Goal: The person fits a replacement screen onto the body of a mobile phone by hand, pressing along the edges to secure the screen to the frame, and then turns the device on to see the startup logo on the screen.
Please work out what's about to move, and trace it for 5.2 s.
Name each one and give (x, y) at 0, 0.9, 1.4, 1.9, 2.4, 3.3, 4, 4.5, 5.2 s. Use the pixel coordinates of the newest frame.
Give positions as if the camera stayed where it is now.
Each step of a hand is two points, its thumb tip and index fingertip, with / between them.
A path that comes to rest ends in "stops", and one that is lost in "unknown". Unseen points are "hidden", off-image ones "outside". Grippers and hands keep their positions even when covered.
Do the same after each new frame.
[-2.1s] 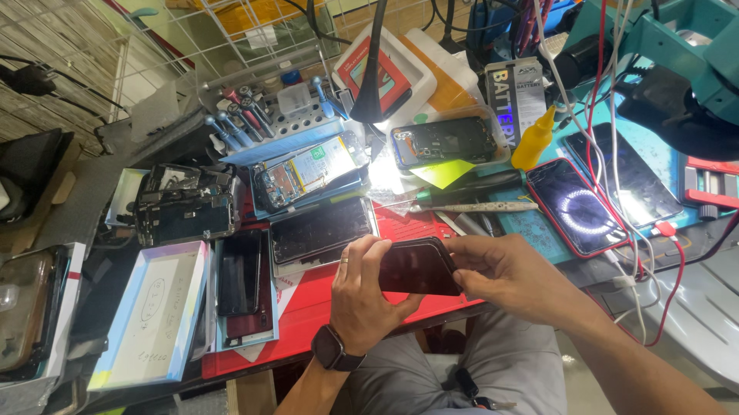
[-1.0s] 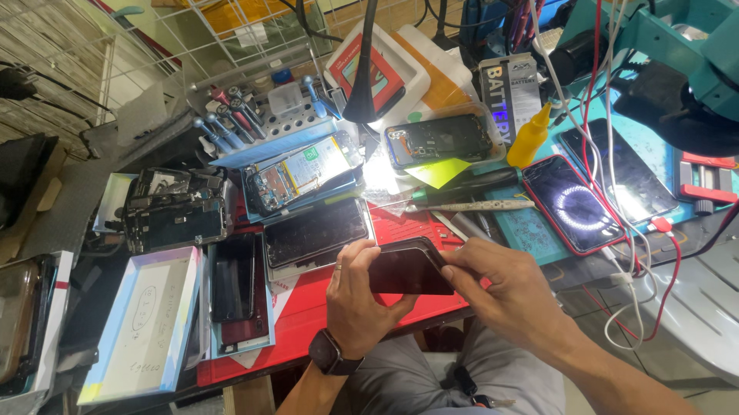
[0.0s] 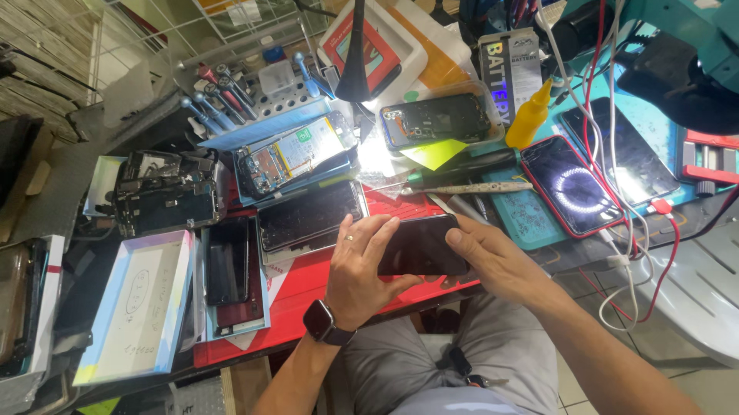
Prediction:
black vivo smartphone: (420, 247) (381, 260) (371, 252) (377, 253) (389, 242) (389, 262) (391, 264) stops
left hand: (418, 281)/(395, 220) (334, 275)/(349, 213) (317, 249)/(344, 212) (310, 243)/(355, 214) (380, 235)/(412, 216) (343, 255)/(410, 240) (344, 258)/(408, 239) (342, 260)/(408, 246) (344, 267)/(413, 256)
right hand: (449, 231)/(423, 230) (451, 244)/(411, 253) (436, 300)/(446, 257) (430, 282)/(428, 264) (417, 305)/(415, 287) (433, 260)/(430, 255) (433, 263)/(433, 255) (434, 264)/(433, 257) (431, 266)/(428, 261)

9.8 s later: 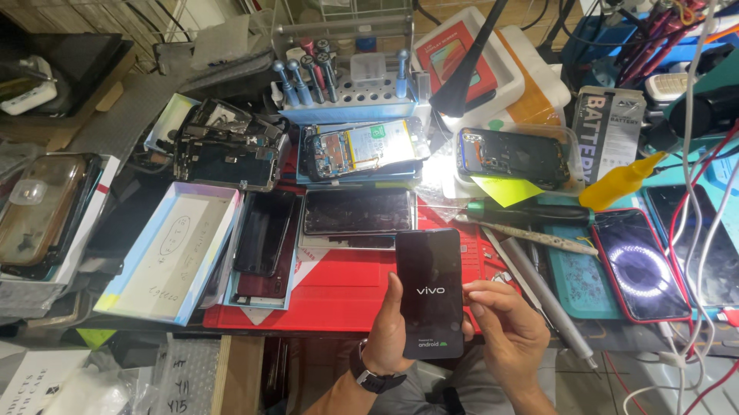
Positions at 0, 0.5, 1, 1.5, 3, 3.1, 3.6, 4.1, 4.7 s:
right hand: (477, 306)/(476, 297) (479, 304)/(473, 297) (479, 304)/(479, 291) (481, 306)/(482, 292) (486, 311)/(487, 293) (486, 309)/(486, 293) (486, 309)/(485, 293) (485, 311)/(482, 300) (504, 312)/(509, 295)

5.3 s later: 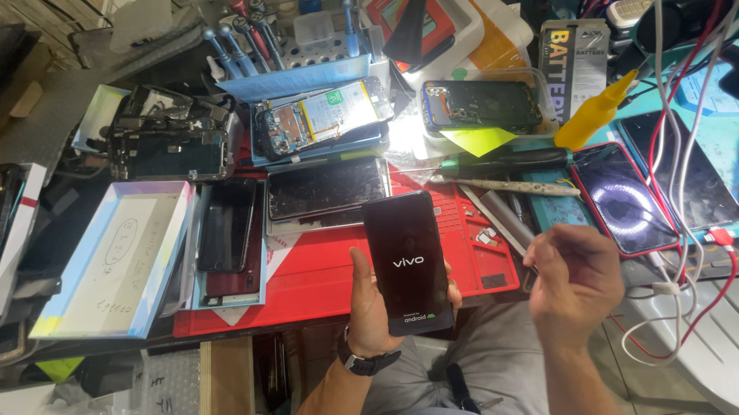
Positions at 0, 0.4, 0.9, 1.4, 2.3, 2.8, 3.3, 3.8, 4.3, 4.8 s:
right hand: (546, 243)/(560, 236) (551, 249)/(555, 230) (525, 260)/(525, 236) (499, 246)/(484, 235) (488, 247)/(480, 234) (541, 244)/(546, 237) (531, 252)/(515, 251) (508, 253)/(493, 256) (491, 258)/(485, 266) (494, 258)/(487, 266)

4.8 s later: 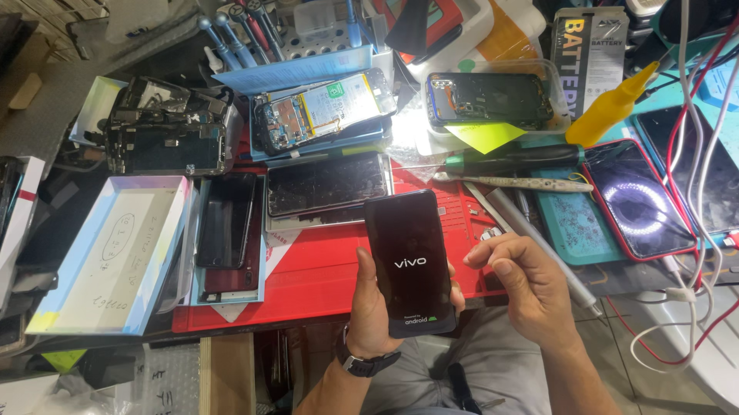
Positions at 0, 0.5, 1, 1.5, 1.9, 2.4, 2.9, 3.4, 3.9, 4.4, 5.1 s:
black vivo smartphone: (410, 264) (411, 264) (411, 262) (410, 266) (409, 268) (412, 266) (417, 218) (415, 191) (403, 195) (403, 195) (410, 198)
left hand: (353, 249)/(440, 256) (353, 249)/(441, 256) (353, 247)/(441, 257) (349, 247)/(437, 251) (348, 250)/(437, 254) (348, 249)/(436, 255) (353, 198)/(446, 203) (356, 164)/(438, 158) (345, 171)/(433, 169) (345, 173)/(428, 160) (345, 169)/(435, 160)
right hand: (500, 260)/(492, 269) (498, 262)/(492, 267) (497, 263)/(491, 269) (498, 263)/(491, 270) (500, 265)/(493, 269) (499, 266)/(493, 269) (508, 252)/(491, 199) (431, 214)/(451, 131) (430, 228)/(435, 148) (415, 234)/(435, 158) (432, 244)/(445, 160)

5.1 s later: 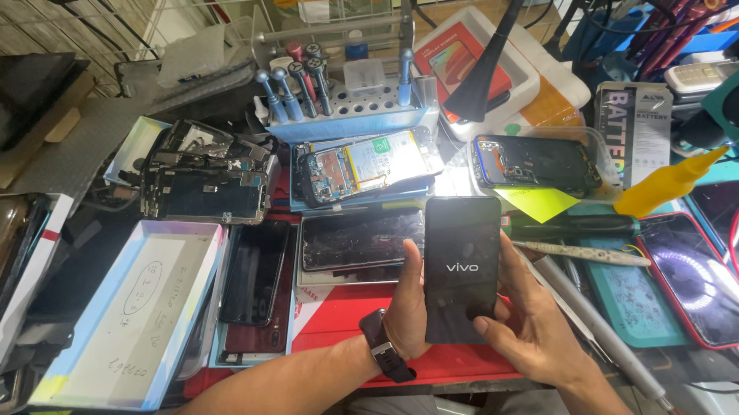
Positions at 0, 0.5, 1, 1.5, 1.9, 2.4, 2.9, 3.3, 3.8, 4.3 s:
left hand: (398, 238)/(491, 231) (393, 233)/(482, 240) (392, 237)/(478, 244) (388, 242)/(478, 233) (390, 239)/(475, 237) (395, 237)/(476, 245) (396, 237)/(479, 243) (392, 239)/(490, 242) (403, 241)/(479, 238) (409, 238)/(490, 257)
right hand: (483, 321)/(498, 229) (484, 321)/(501, 231) (483, 325)/(497, 233) (472, 317)/(492, 232) (476, 321)/(492, 234) (476, 323)/(496, 229) (479, 326)/(501, 231) (479, 329)/(502, 231) (490, 332)/(519, 226) (529, 326)/(547, 293)

